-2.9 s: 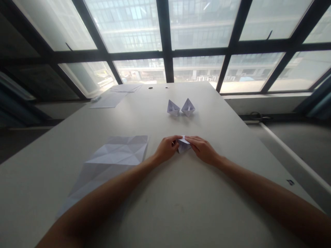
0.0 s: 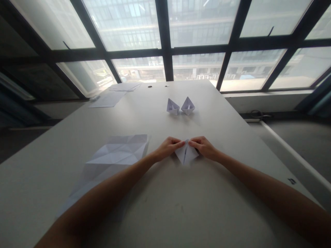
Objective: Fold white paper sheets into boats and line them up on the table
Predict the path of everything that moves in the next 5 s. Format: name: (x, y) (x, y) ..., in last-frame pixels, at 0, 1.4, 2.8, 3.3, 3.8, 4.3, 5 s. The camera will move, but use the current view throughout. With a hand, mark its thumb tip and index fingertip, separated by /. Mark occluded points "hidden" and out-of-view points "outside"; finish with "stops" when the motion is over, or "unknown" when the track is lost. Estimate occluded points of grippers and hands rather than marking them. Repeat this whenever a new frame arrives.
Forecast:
white folded paper boat: (186, 152) (181, 135) (187, 143) (181, 138) (179, 143) (185, 129) (181, 143)
left hand: (186, 142)/(180, 151) (176, 133)/(173, 128) (187, 142)/(187, 144) (176, 132)/(178, 132) (168, 126)/(169, 129) (184, 137)/(179, 127) (181, 137)/(181, 131)
right hand: (188, 142)/(195, 148) (193, 136)/(193, 136) (186, 146)/(191, 152) (186, 152)/(187, 156) (188, 156)/(192, 160) (189, 144)/(190, 149) (185, 143)/(191, 149)

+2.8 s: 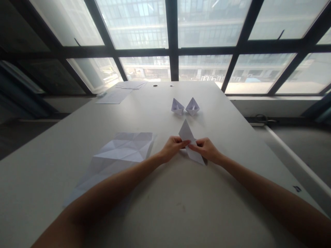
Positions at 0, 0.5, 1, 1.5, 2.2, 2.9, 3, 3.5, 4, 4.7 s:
white folded paper boat: (190, 143) (185, 138) (183, 143) (189, 130) (185, 143) (189, 142) (187, 143) (191, 141) (192, 143) (192, 147)
left hand: (190, 142)/(191, 144) (180, 131)/(182, 132) (172, 125)/(173, 128) (188, 137)/(183, 127) (185, 137)/(185, 131) (186, 145)/(188, 141) (186, 145)/(187, 141) (186, 146)/(190, 140) (186, 143)/(191, 140) (186, 144)/(191, 136)
right hand: (189, 146)/(194, 153) (189, 152)/(190, 156) (191, 156)/(195, 161) (192, 144)/(193, 149) (189, 143)/(194, 150) (195, 141)/(198, 144) (195, 142)/(199, 144) (198, 142)/(201, 141) (199, 144)/(195, 136) (194, 143)/(191, 136)

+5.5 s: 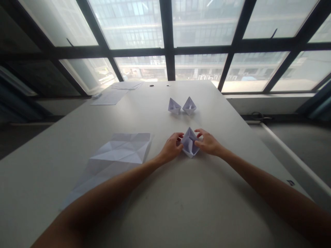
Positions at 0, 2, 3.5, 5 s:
white folded paper boat: (190, 143) (204, 107) stops
creased white paper sheet: (115, 164) (115, 164) (185, 157) (188, 153)
left hand: (181, 145)/(186, 136) (175, 135)/(176, 130) (188, 150)/(188, 137) (183, 153)/(182, 136)
right hand: (196, 142)/(194, 132) (205, 100)/(209, 99) (188, 143)/(184, 135) (191, 143)/(188, 135)

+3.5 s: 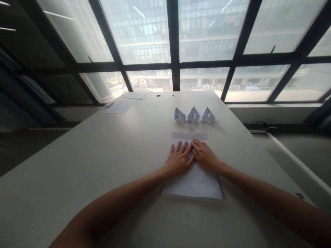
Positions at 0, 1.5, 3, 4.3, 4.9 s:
creased white paper sheet: (191, 164) (193, 160) (191, 152) (192, 152) (191, 155)
left hand: (194, 158)/(193, 145) (189, 161)/(188, 144) (177, 138)/(175, 144) (190, 157)/(190, 144) (191, 160)/(192, 145)
right hand: (193, 150)/(190, 143) (196, 150)/(193, 142) (200, 142)/(203, 141) (202, 147)/(202, 132) (193, 153)/(191, 142)

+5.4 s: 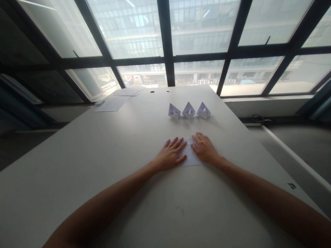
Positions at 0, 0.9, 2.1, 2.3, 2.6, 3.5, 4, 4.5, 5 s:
right hand: (193, 145)/(193, 136) (197, 138)/(193, 130) (197, 142)/(195, 134) (196, 141)/(194, 133) (199, 140)/(198, 134) (189, 152)/(183, 142) (189, 151)/(184, 147) stops

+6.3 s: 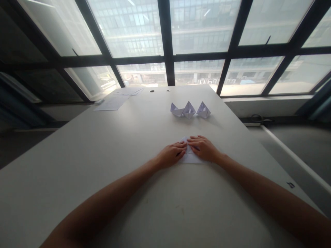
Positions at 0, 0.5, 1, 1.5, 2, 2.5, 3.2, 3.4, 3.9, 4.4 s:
creased white paper sheet: (187, 152) (188, 151) (187, 152) (186, 152) (186, 153) (187, 152) (187, 152) (187, 152) (187, 152) (186, 145)
left hand: (186, 152)/(191, 149) (187, 157)/(193, 148) (187, 160)/(194, 154) (180, 145)/(186, 144) (184, 153)/(188, 142) (182, 153)/(187, 145) (186, 156)/(188, 140) (187, 158)/(188, 141) (187, 165)/(189, 143) (186, 155)/(188, 143)

